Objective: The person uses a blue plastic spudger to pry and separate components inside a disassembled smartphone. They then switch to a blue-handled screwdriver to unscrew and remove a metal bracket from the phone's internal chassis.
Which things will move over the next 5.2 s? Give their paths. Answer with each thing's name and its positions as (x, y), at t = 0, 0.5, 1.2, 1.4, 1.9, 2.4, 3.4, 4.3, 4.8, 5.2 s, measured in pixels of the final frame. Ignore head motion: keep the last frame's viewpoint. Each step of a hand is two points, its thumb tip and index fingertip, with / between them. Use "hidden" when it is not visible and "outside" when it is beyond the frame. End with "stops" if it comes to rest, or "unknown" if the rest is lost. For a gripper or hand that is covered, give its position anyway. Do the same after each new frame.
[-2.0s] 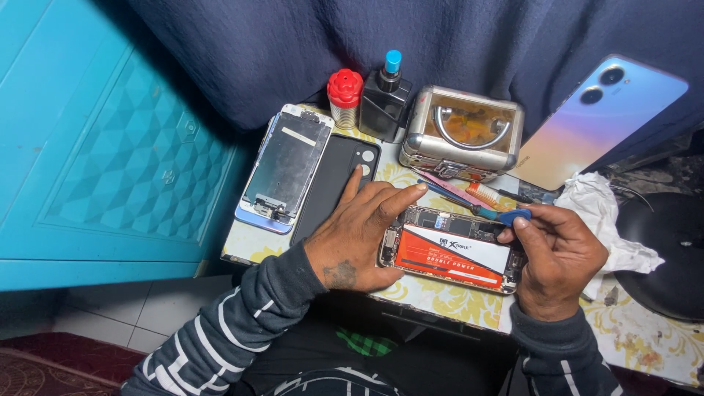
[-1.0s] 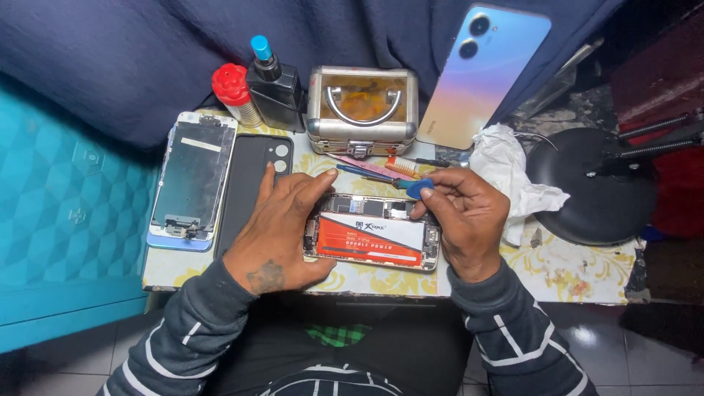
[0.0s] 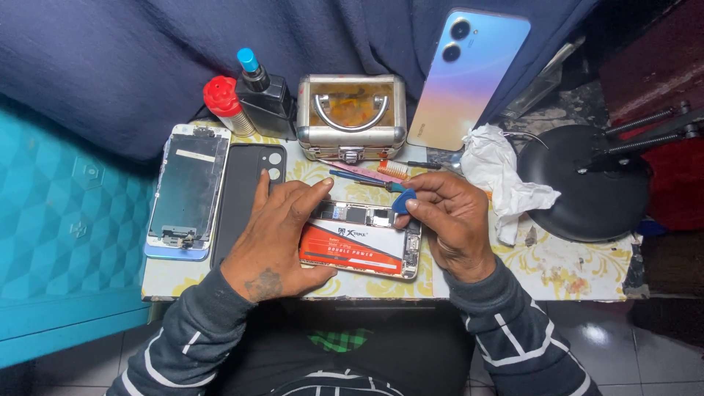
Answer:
opened smartphone with red and white battery: (359, 241) (356, 241) (356, 242) (356, 241) (350, 237) (346, 237) (353, 239) (362, 302) (350, 306) (337, 297)
blue plastic pry pick: (404, 202) (404, 205) (407, 209) (407, 209) (418, 205) (403, 273) (403, 240) (381, 261) (390, 242) (385, 208)
left hand: (333, 266)/(327, 185) (334, 268)/(330, 185) (334, 268)/(330, 187) (333, 268)/(329, 187) (339, 274)/(334, 183) (331, 270)/(329, 193) (357, 296)/(344, 195) (360, 283)/(370, 249) (348, 285)/(363, 242) (334, 277)/(345, 236)
right hand: (410, 201)/(405, 184) (410, 206)/(403, 184) (414, 208)/(406, 185) (415, 210)/(406, 186) (420, 209)/(418, 180) (408, 276)/(408, 253) (408, 242)/(410, 220) (391, 256)/(381, 244) (401, 243)/(394, 224) (392, 209)/(387, 198)

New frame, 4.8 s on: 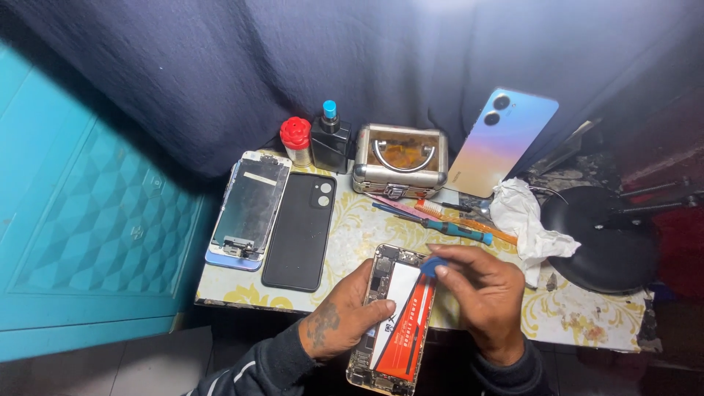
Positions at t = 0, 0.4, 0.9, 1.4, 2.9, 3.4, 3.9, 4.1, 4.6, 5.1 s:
opened smartphone with red and white battery: (394, 320) (381, 311) (383, 282) (381, 273) (381, 277) (385, 266) stops
blue plastic pry pick: (432, 266) (422, 238) (420, 239) (418, 240) (418, 240) (418, 240) hidden hidden hidden hidden
blue-handled screwdriver: (451, 229) (451, 229) (451, 229) (435, 221) (467, 264) (455, 225) (452, 200) (454, 194) (435, 203) (428, 203)
left hand: (396, 299)/(406, 264) (381, 291)/(389, 257) (381, 265)/(385, 230) (377, 255)/(375, 216) (379, 258)/(375, 222) (382, 252)/(372, 199) stops
right hand: (441, 268)/(436, 251) (427, 240)/(423, 230) (425, 235)/(415, 225) (450, 227)/(444, 214) (496, 274)/(449, 242) (440, 224)/(444, 214) (442, 199)/(534, 163) (446, 197)/(520, 164) (426, 206)/(481, 183) (420, 205)/(463, 183)

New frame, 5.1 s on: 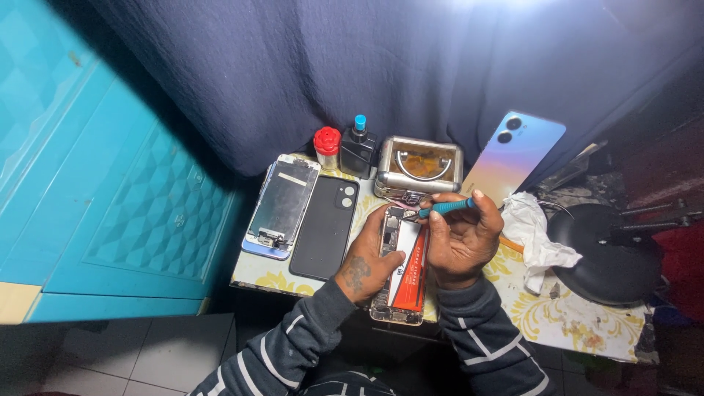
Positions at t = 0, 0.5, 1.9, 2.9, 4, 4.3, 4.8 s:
left hand: (398, 253)/(393, 200) (398, 253)/(393, 200) (400, 254)/(394, 205) (400, 255)/(395, 207) (402, 257)/(399, 208) stops
right hand: (435, 210)/(474, 193) (434, 210)/(469, 193) (430, 205)/(448, 183) (439, 203)/(456, 174) (441, 205)/(453, 182) stops

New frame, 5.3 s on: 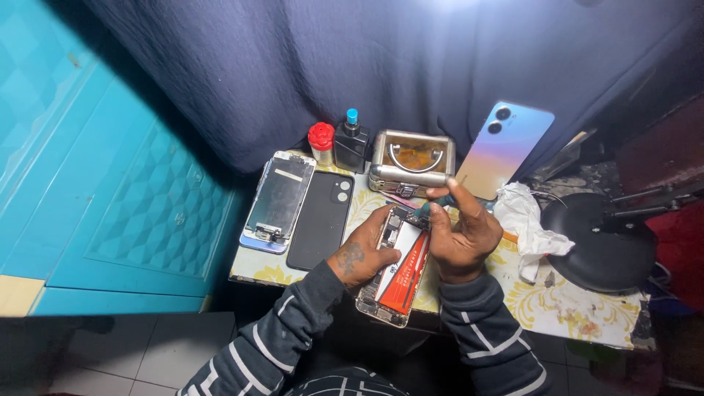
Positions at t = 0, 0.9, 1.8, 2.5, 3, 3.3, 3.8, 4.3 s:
opened smartphone with red and white battery: (395, 266) (396, 264) (401, 246) (401, 250) (407, 256) (404, 252) stops
blue-handled screwdriver: (438, 204) (442, 205) (442, 210) (443, 215) (449, 221) (448, 217) (445, 214) (441, 217)
left hand: (404, 253)/(405, 203) (405, 256)/(405, 205) (420, 265)/(401, 207) (430, 268)/(401, 214) (438, 277)/(409, 221) (432, 272)/(408, 218) (427, 270)/(408, 220) (425, 270)/(410, 225)
right hand: (433, 202)/(449, 182) (441, 203)/(459, 178) (447, 203)/(453, 188) (447, 208)/(454, 193) (456, 214)/(463, 199) (452, 212)/(461, 196) (453, 211)/(458, 189) (440, 210)/(449, 190)

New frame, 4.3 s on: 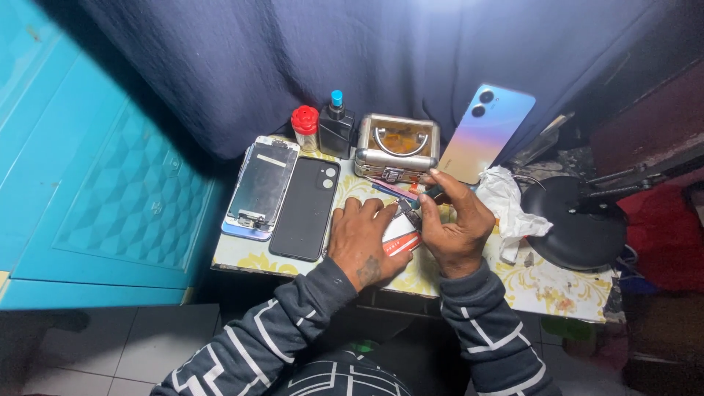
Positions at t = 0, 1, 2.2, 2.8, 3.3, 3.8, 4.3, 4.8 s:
blue-handled screwdriver: (426, 198) (427, 198) (443, 204) (450, 204) (437, 204) (427, 202) (456, 201) (470, 209)
left hand: (410, 252)/(395, 208) (411, 254)/(396, 210) (400, 262)/(407, 206) (404, 266)/(408, 204) (390, 234)/(388, 214) (379, 223)/(380, 215) (332, 199)/(335, 197) (322, 199)/(323, 200)
right hand: (425, 191)/(434, 171) (432, 193)/(436, 172) (443, 200)/(456, 175) (454, 199)/(474, 172) (445, 198)/(479, 167) (433, 199)/(470, 167) (467, 196)/(511, 167) (483, 208)/(520, 181)

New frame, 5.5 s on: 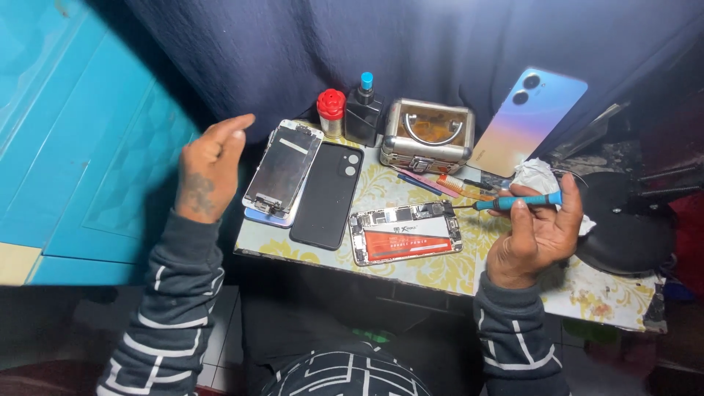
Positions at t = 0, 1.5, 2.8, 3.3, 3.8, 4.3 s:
blue-handled screwdriver: (508, 204) (519, 217) (524, 218) (514, 218) stops
left hand: (237, 133)/(250, 119) (443, 257)/(439, 201) (445, 260)/(450, 182) (445, 260)/(447, 181) stops
right hand: (520, 204)/(568, 175) (531, 213)/(594, 196) (537, 215)/(601, 201) (525, 215)/(582, 196) stops

